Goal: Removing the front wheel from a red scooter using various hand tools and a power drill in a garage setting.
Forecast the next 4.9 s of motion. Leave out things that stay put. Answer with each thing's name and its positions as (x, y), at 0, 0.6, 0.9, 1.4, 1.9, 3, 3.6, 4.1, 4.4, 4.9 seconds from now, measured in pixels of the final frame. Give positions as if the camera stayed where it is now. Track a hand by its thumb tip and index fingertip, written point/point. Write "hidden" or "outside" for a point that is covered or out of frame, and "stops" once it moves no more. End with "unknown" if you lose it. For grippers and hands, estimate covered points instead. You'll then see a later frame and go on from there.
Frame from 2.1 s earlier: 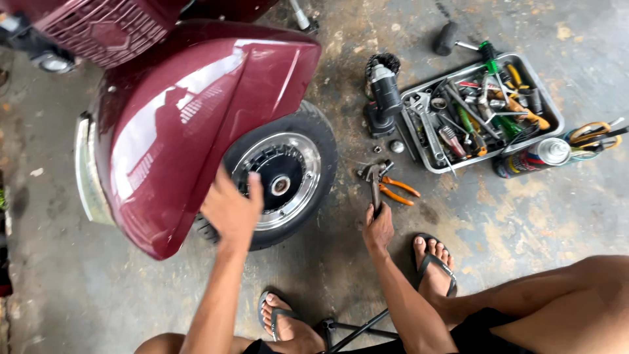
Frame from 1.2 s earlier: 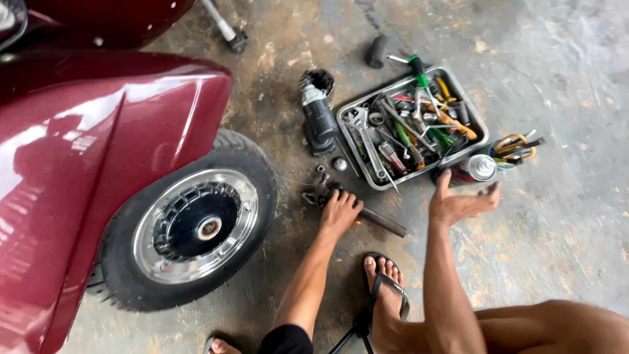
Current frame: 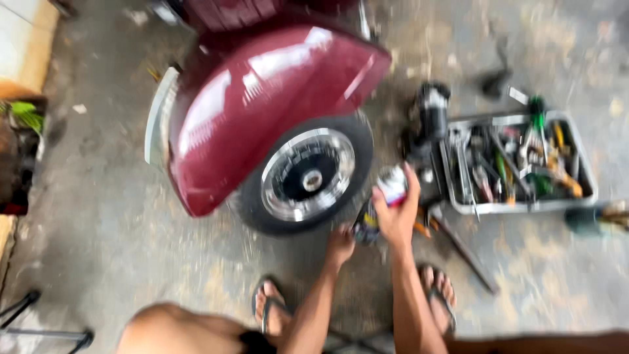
aerosol spray can: (380, 204) (343, 225) (339, 235) (331, 234) (318, 228) (311, 220) stops
left hand: (353, 234)/(356, 233) (329, 225)/(335, 215) (342, 244)/(331, 224) (336, 246)/(322, 228) (278, 209)/(265, 205) (266, 183)/(221, 175) stops
right hand: (377, 191)/(413, 169) (350, 204)/(354, 175) (357, 208)/(354, 182) (333, 217)/(339, 185) (306, 209)/(326, 186) (300, 199)/(318, 179) stops

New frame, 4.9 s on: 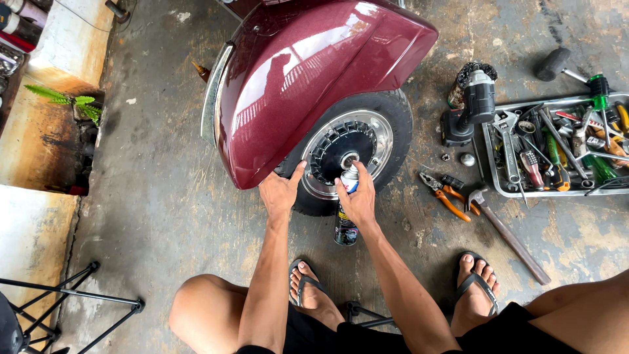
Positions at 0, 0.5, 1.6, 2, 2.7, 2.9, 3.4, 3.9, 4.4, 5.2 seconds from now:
aerosol spray can: (347, 205) (348, 204) (361, 212) (356, 206) (350, 200) (350, 201) (351, 202) (354, 204) (353, 204) (364, 222)
left hand: (305, 161)/(264, 153) (305, 162)/(265, 154) (303, 179)/(260, 175) (298, 172)/(261, 167) (296, 177)/(264, 171) (297, 177)/(265, 171) (298, 180)/(265, 172) (315, 149)/(308, 124) (313, 145)/(308, 120) (312, 144)/(305, 123)
right hand: (336, 180)/(353, 159) (336, 179)/(353, 158) (351, 193)/(381, 169) (345, 185)/(365, 163) (336, 178)/(354, 156) (336, 178)/(353, 156) (338, 178)/(354, 157) (337, 179)/(353, 157) (337, 180)/(353, 158) (345, 211)/(372, 176)

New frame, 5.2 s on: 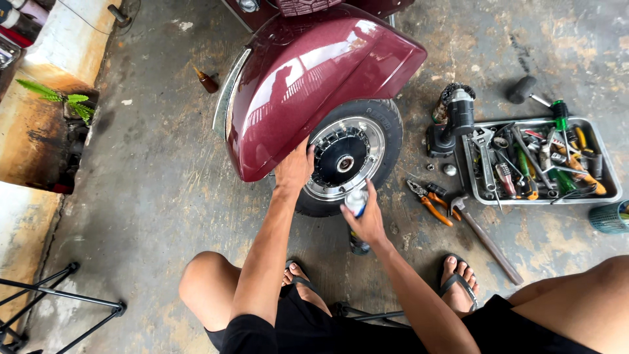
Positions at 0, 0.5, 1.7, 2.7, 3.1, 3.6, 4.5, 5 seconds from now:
aerosol spray can: (358, 220) (371, 235) stops
left hand: (313, 146)/(307, 126) (311, 144)/(302, 128) (294, 151)/(272, 146) (298, 150)/(279, 153) (291, 154)/(268, 150) (288, 155)/(270, 153) (287, 157)/(263, 156) (288, 161)/(268, 161)
right hand: (341, 209)/(367, 177) (364, 251)/(370, 206) (391, 138)/(399, 143) (390, 138)/(400, 133) (387, 134)/(398, 126) (398, 138)/(398, 145) (397, 139)/(394, 141) (407, 129)/(396, 135)

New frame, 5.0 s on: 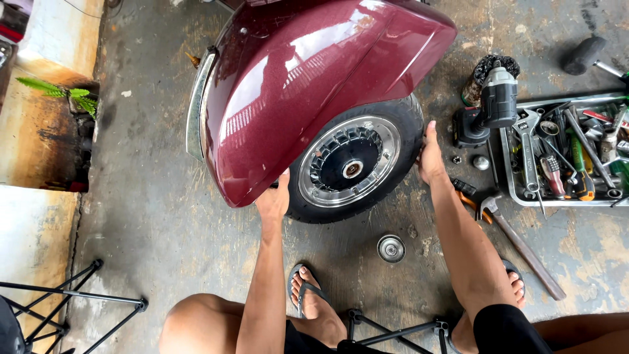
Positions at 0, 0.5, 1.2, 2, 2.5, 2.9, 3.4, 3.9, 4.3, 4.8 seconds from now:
scooter front wheel with black hub and chrome rim: (350, 161) (350, 163) (350, 161) (362, 164) (365, 178) (378, 172) (444, 156) (357, 183) (111, 283) (101, 269)
left hand: (287, 169)/(266, 166) (288, 168)/(265, 165) (289, 168)/(265, 166) (305, 180)/(271, 167) (315, 199)/(281, 177) (323, 206)/(288, 177) (356, 205)/(317, 158) (223, 288)/(192, 219) outside (50, 329)/(72, 313)
right hand: (429, 119)/(416, 124) (426, 108)/(411, 120) (428, 108)/(411, 122) (443, 122)/(425, 130) (453, 138)/(434, 139) (479, 140)/(460, 138) (622, 116)/(572, 102) (579, 127)/(514, 74) (260, 246)/(236, 149) (90, 197)/(142, 184)

